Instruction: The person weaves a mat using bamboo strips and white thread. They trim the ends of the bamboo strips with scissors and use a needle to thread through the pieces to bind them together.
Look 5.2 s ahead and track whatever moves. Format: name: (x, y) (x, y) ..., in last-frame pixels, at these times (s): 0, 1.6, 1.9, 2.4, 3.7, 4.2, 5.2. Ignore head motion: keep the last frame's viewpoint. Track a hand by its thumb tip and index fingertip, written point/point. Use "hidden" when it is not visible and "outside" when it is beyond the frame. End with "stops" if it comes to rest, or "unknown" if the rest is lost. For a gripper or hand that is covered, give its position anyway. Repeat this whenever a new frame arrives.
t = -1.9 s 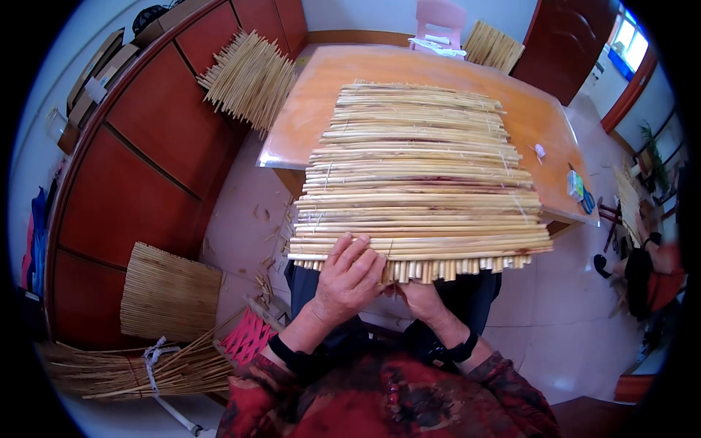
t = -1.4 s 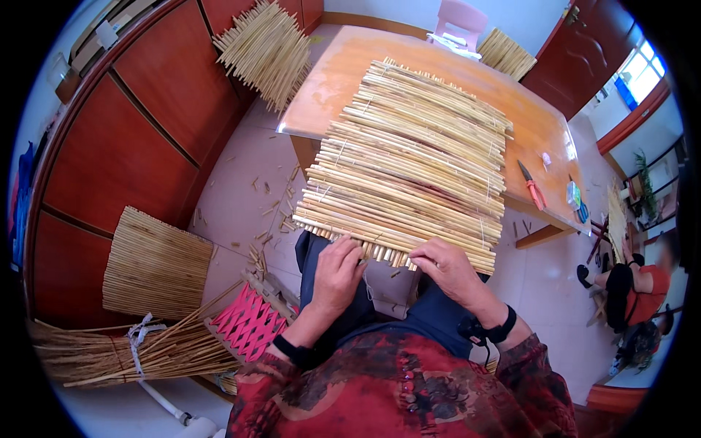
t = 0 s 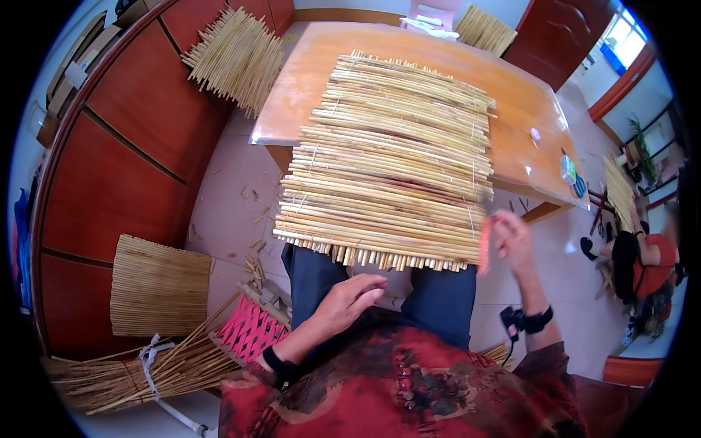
red-handled pliers: (485, 230) (382, 268) (382, 269) (456, 204) (517, 154) stops
needle with white thread: hidden hidden hidden hidden (365, 192) (397, 189) (415, 207)
left hand: (386, 290)/(389, 279) (384, 279)/(387, 282) (353, 270)/(345, 235) (352, 265)/(342, 229) (356, 210)/(362, 213) (393, 213)/(399, 216) (352, 264)/(353, 231)
right hand: (484, 236)/(480, 227) (391, 294)/(394, 260) (389, 292)/(394, 260) (455, 230)/(465, 193) (513, 162)/(521, 154) (401, 212)/(389, 200) (420, 194)/(419, 198)

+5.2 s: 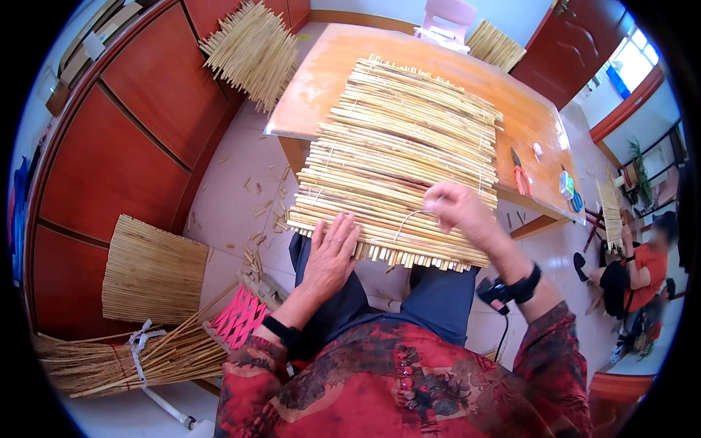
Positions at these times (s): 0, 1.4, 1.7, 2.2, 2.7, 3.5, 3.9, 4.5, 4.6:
needle with white thread: (422, 210) (382, 247) (383, 252) (373, 234) (373, 228) (379, 232) (379, 234) (410, 222) (435, 220)
left hand: (354, 263)/(358, 230) (359, 249)/(364, 244) (359, 235)/(363, 233) stops
right hand: (428, 198)/(426, 202) (382, 251)/(385, 246) (389, 258)/(391, 255) (380, 227)/(374, 237) (377, 229)/(376, 241) (384, 229)/(380, 238) (382, 233)/(378, 242) (428, 213)/(424, 218) (450, 208)/(448, 208)

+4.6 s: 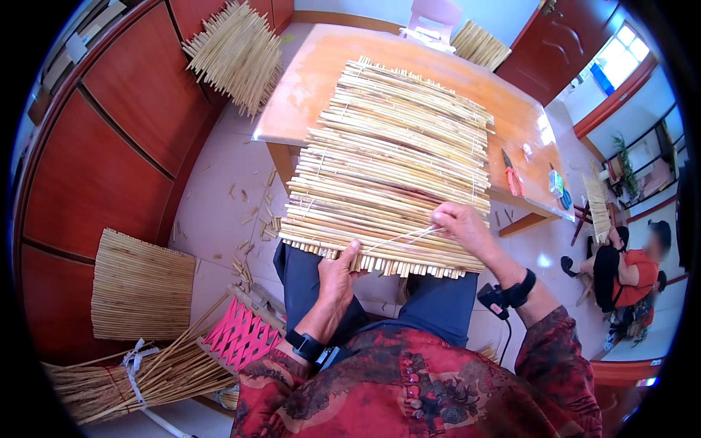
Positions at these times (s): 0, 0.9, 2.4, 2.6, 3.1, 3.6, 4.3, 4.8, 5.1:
bamboo strip mat tied with white thread: (394, 164) (390, 163) (387, 165) (387, 164) (387, 164) (387, 164) (388, 164) (388, 162) (394, 145)
needle with white thread: (432, 226) (361, 241) (351, 240) (351, 240) (351, 240) (350, 239) (383, 210) (393, 228) (393, 228)
left hand: (357, 241)/(354, 239) (344, 243)/(352, 242) (346, 243)/(357, 243) (346, 244)/(356, 243) (346, 243)/(356, 242) (346, 244)/(356, 242) (349, 243)/(355, 241) (345, 237)/(345, 232) (327, 209)/(324, 201)
right hand: (447, 213)/(445, 214) (388, 254)/(381, 249) (393, 254)/(385, 251) (394, 254)/(385, 252) (394, 256)/(386, 253) (392, 253)/(384, 252) (380, 256)/(381, 255) (414, 212)/(411, 201) (409, 199)/(406, 181)

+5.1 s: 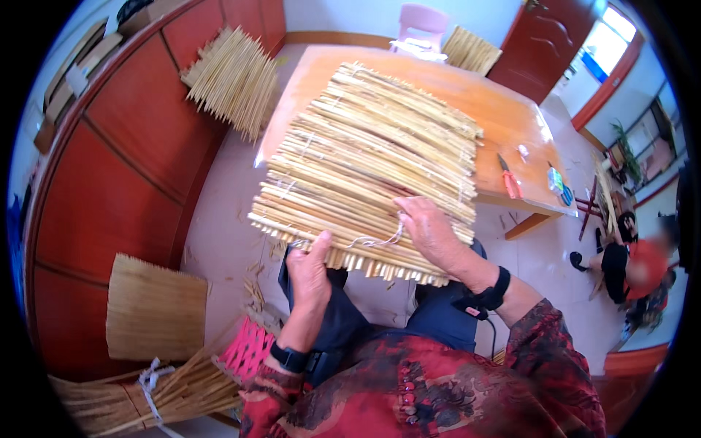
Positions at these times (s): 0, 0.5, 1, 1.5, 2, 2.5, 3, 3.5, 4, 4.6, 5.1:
bamboo strip mat tied with white thread: (375, 170) (364, 92) (413, 199) (413, 207) (424, 206) (433, 193) (484, 153) (485, 147) (482, 160) (469, 174) (471, 175)
needle with white thread: (380, 240) (380, 240) hidden hidden hidden hidden (447, 219) (456, 198) (462, 228) hidden hidden
left hand: (317, 237)/(315, 229) (336, 235)/(312, 209) (427, 308)/(438, 290) (388, 303)/(400, 286) (410, 302)/(421, 286) (420, 275)/(431, 260) (445, 208)/(475, 180) (455, 194)/(482, 168) (454, 216)/(477, 198) (464, 251)/(480, 238) (464, 251)/(478, 242)
right hand: (396, 219)/(391, 201) (403, 160)/(383, 143) (455, 254)/(433, 237) (451, 266)/(432, 250) (453, 270)/(436, 253) (441, 279)/(430, 256) (461, 227)/(457, 211) (466, 208)/(466, 195) (473, 231)/(470, 223) (453, 257)/(452, 255) (452, 257)/(451, 243)

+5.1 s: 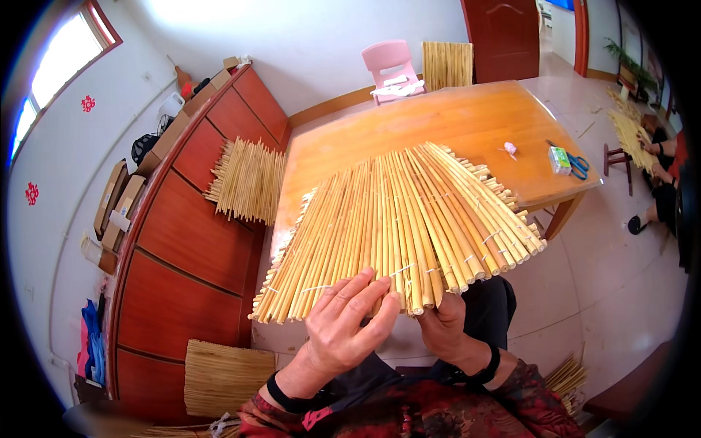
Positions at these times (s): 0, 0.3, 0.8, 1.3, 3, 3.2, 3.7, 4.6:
bamboo strip mat tied with white thread: (394, 226) (394, 224) (395, 223) (395, 222) (388, 237) (386, 240) (388, 235) (294, 152)
left hand: (386, 305)/(392, 296) (387, 303)/(394, 293) (387, 302)/(396, 291) (387, 306)/(395, 296) (384, 328)/(388, 320) (388, 327)/(394, 323) (408, 325)/(414, 313) (246, 236)/(208, 218)
right hand: (407, 305)/(401, 293) (413, 302)/(407, 295) (419, 314)/(410, 302) (420, 308)/(408, 304) (407, 327)/(404, 306) (416, 323)/(415, 301) (415, 318)/(415, 288) (476, 237)/(475, 235)

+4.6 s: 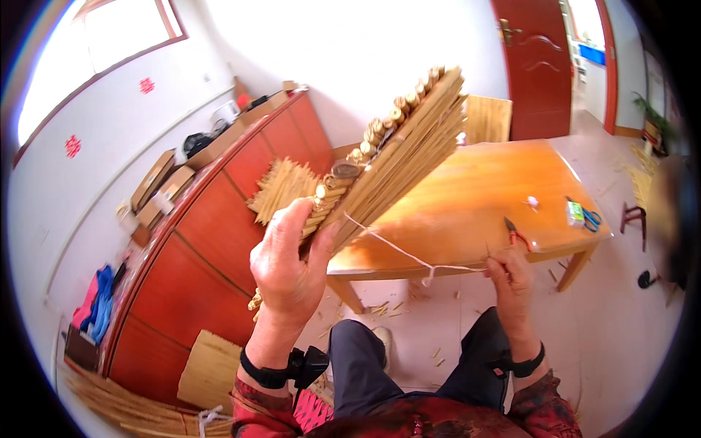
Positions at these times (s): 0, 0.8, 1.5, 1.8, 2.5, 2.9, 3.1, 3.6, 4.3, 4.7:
bamboo strip mat tied with white thread: (378, 175) (357, 319) (426, 312) (432, 305) stops
needle with white thread: (486, 256) (328, 344) (465, 314) (420, 305) (553, 268) (583, 258) (584, 255) (445, 302) (415, 299) (415, 298)
left hand: (328, 228)/(308, 206) (265, 358)/(242, 317) (403, 303)/(400, 286) (403, 304)/(398, 288) (399, 305)/(395, 283) (397, 304)/(393, 288) (397, 305)/(395, 288) stops
right hand: (490, 264)/(490, 262) (423, 340)/(422, 336) (468, 321)/(468, 317) (425, 313)/(424, 307) (551, 277)/(544, 268) (580, 269)/(574, 260) (582, 267)/(577, 258) (459, 308)/(455, 305) (424, 312)/(420, 302) (425, 310)/(420, 301)

